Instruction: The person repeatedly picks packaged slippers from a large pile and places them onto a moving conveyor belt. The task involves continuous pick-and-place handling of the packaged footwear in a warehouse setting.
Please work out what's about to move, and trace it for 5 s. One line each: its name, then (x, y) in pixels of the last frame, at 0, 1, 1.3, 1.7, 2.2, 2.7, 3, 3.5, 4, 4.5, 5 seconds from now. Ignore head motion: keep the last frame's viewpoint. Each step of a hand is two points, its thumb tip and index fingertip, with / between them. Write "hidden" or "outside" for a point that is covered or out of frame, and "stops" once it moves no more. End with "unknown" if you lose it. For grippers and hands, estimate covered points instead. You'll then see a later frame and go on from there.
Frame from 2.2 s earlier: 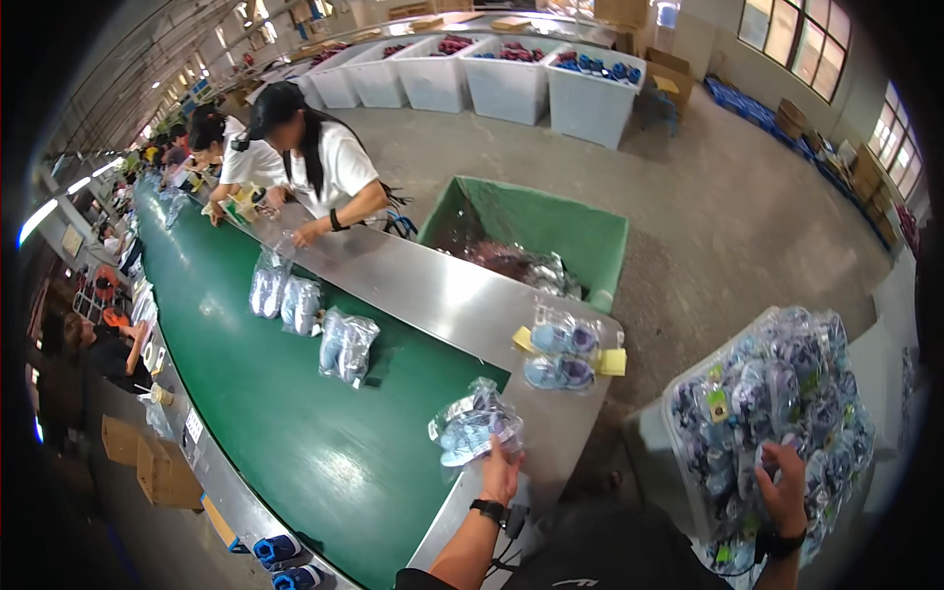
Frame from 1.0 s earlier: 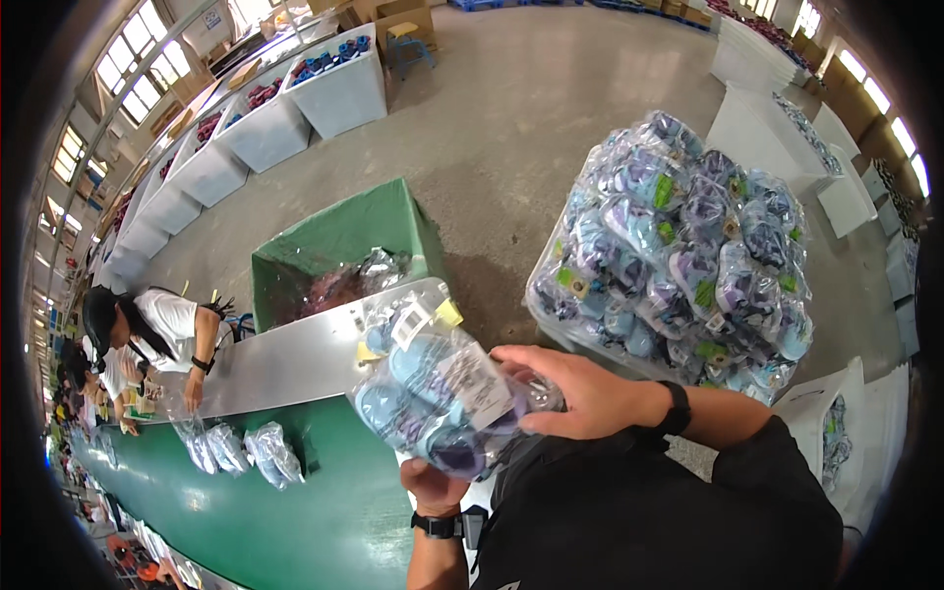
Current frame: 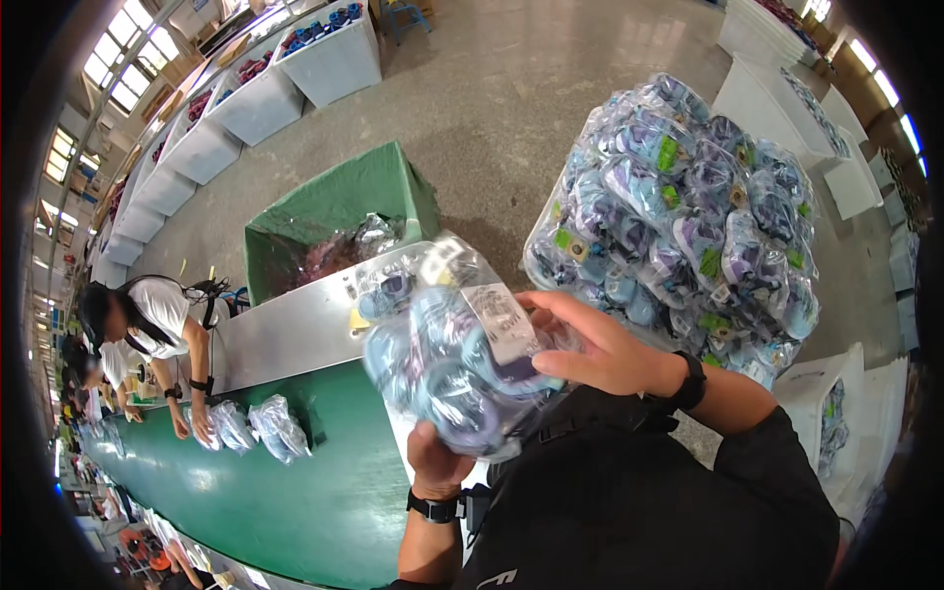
bagged pair of blue-purple slippers: (460, 361) (478, 306) (564, 217) (676, 78) (680, 91) (674, 95) stops
bagged pair of blue-purple slippers: (279, 428) (279, 428) (279, 428) (279, 428) (279, 428) (279, 428) (279, 428) (321, 417) (353, 413) (388, 424) (414, 369)
left hand: (422, 419)/(454, 376) (440, 337)/(479, 303) (486, 310)/(534, 275) (445, 370)/(462, 339) (398, 432)/(409, 408) (393, 434)/(398, 425) (342, 431)/(344, 429) (309, 424)/(301, 438) (372, 431)/(352, 436) (381, 459)/(383, 451) (393, 418)/(408, 394)
right hand: (538, 368)/(517, 304) (536, 372)/(509, 314) (620, 246)/(620, 187) (693, 93)/(701, 76) (694, 96)/(704, 86) (686, 110)/(686, 88) (678, 126)/(669, 97) (739, 187)/(734, 162) (635, 254)/(623, 231) (575, 315)/(558, 294) (553, 365)/(534, 334)

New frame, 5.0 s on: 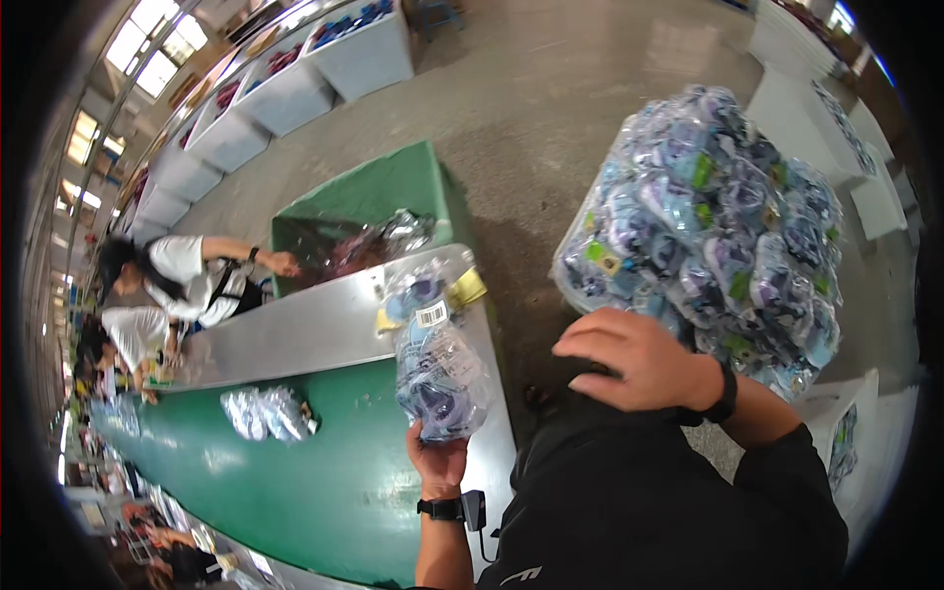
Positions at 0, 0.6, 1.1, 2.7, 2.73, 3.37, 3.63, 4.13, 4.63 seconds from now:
bagged pair of blue-purple slippers: (440, 376) (610, 319) (674, 192) hidden hidden hidden hidden (651, 197) (651, 197)
bagged pair of blue-purple slippers: (286, 413) (286, 413) (286, 413) (316, 400) (316, 399) (382, 386) (385, 391) (413, 395) (605, 350)
left hand: (415, 421)/(432, 398) (546, 344)/(578, 332) (441, 402)/(450, 391) (334, 407)/(323, 413) (336, 406)/(325, 412) (402, 395)/(393, 396) (382, 410)/(379, 409) (372, 427)/(397, 402) (523, 354)/(559, 333)
right hand: (581, 384)/(565, 353) (657, 319)/(643, 299) (698, 244)/(690, 214) (648, 321)/(644, 296) (648, 321)/(644, 296) (665, 334)/(659, 316) (654, 343)/(649, 325) (612, 355)/(604, 325) (635, 393)/(603, 369)

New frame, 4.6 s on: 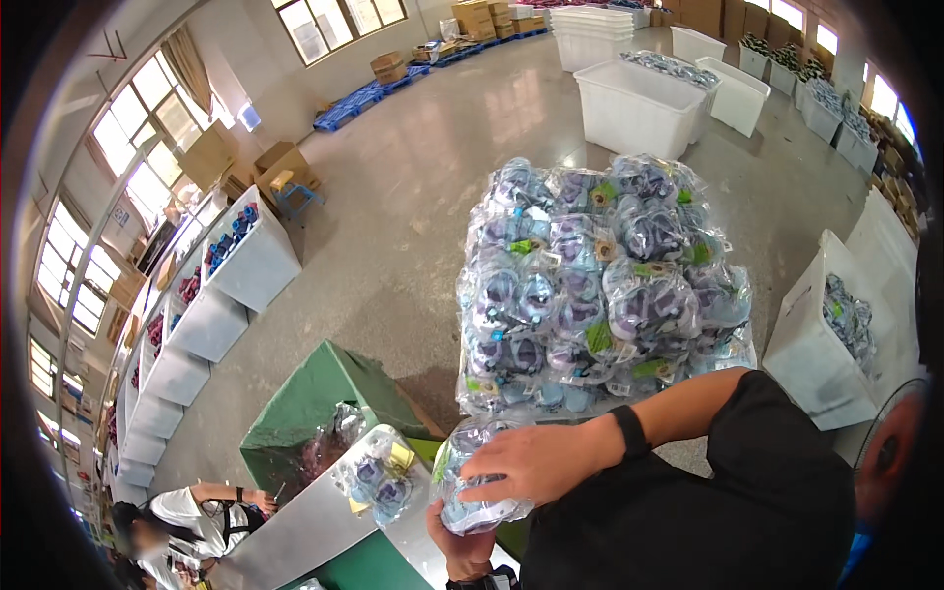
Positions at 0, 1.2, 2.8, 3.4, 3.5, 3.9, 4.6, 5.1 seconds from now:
bagged pair of blue-purple slippers: (479, 475) hidden hidden hidden hidden hidden (590, 187) (590, 187)
bagged pair of blue-purple slippers: outside outside (336, 588) (387, 587) (393, 585) (376, 576) (521, 443) (676, 267)
left hand: (432, 500)/(458, 470) (377, 562)/(382, 555) outside outside outside outside/(387, 585) (467, 497)/(477, 469) (514, 473)/(511, 461)
right hand: (514, 497)/(463, 498) (580, 273)/(557, 254) (558, 442)/(533, 427) (550, 453)/(521, 437) (546, 454)/(517, 438) (532, 456)/(503, 436) (558, 418)/(529, 382) (731, 280)/(741, 253)

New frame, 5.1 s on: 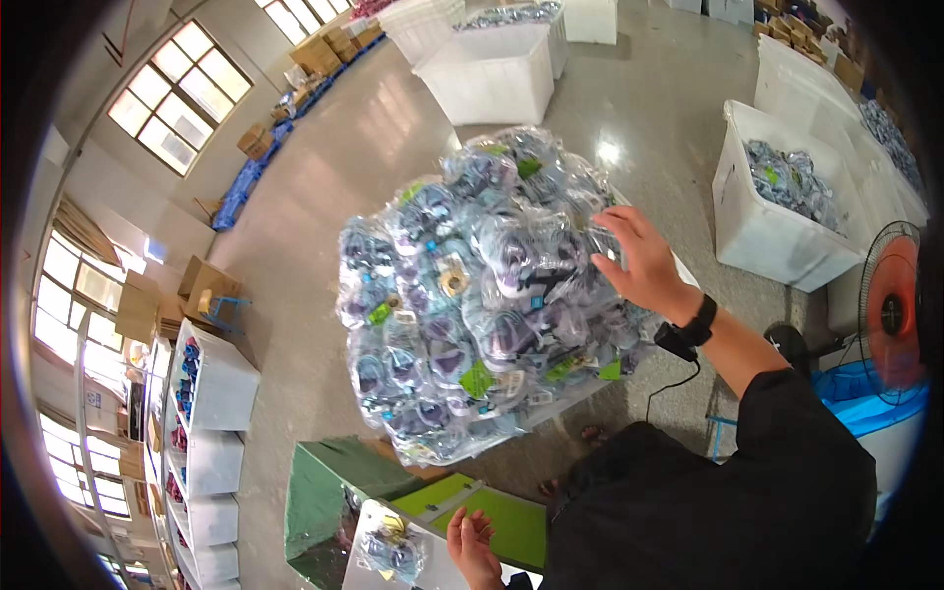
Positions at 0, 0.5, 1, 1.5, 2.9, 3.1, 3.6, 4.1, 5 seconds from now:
left hand: (465, 522)/(464, 507) (505, 525)/(502, 518) (505, 507)/(504, 501) (485, 531)/(488, 529) (490, 513)/(491, 510) (499, 518)/(502, 512) (486, 508)/(489, 507) (435, 464)/(437, 463) (470, 414)/(464, 403)
right hand: (597, 258)/(599, 220) (648, 358)/(642, 331) (695, 420)/(693, 390) (682, 453)/(682, 427) (709, 463)/(711, 441) (716, 464)/(720, 444) (706, 461)/(708, 442) (638, 444)/(645, 434) (600, 402)/(602, 403)

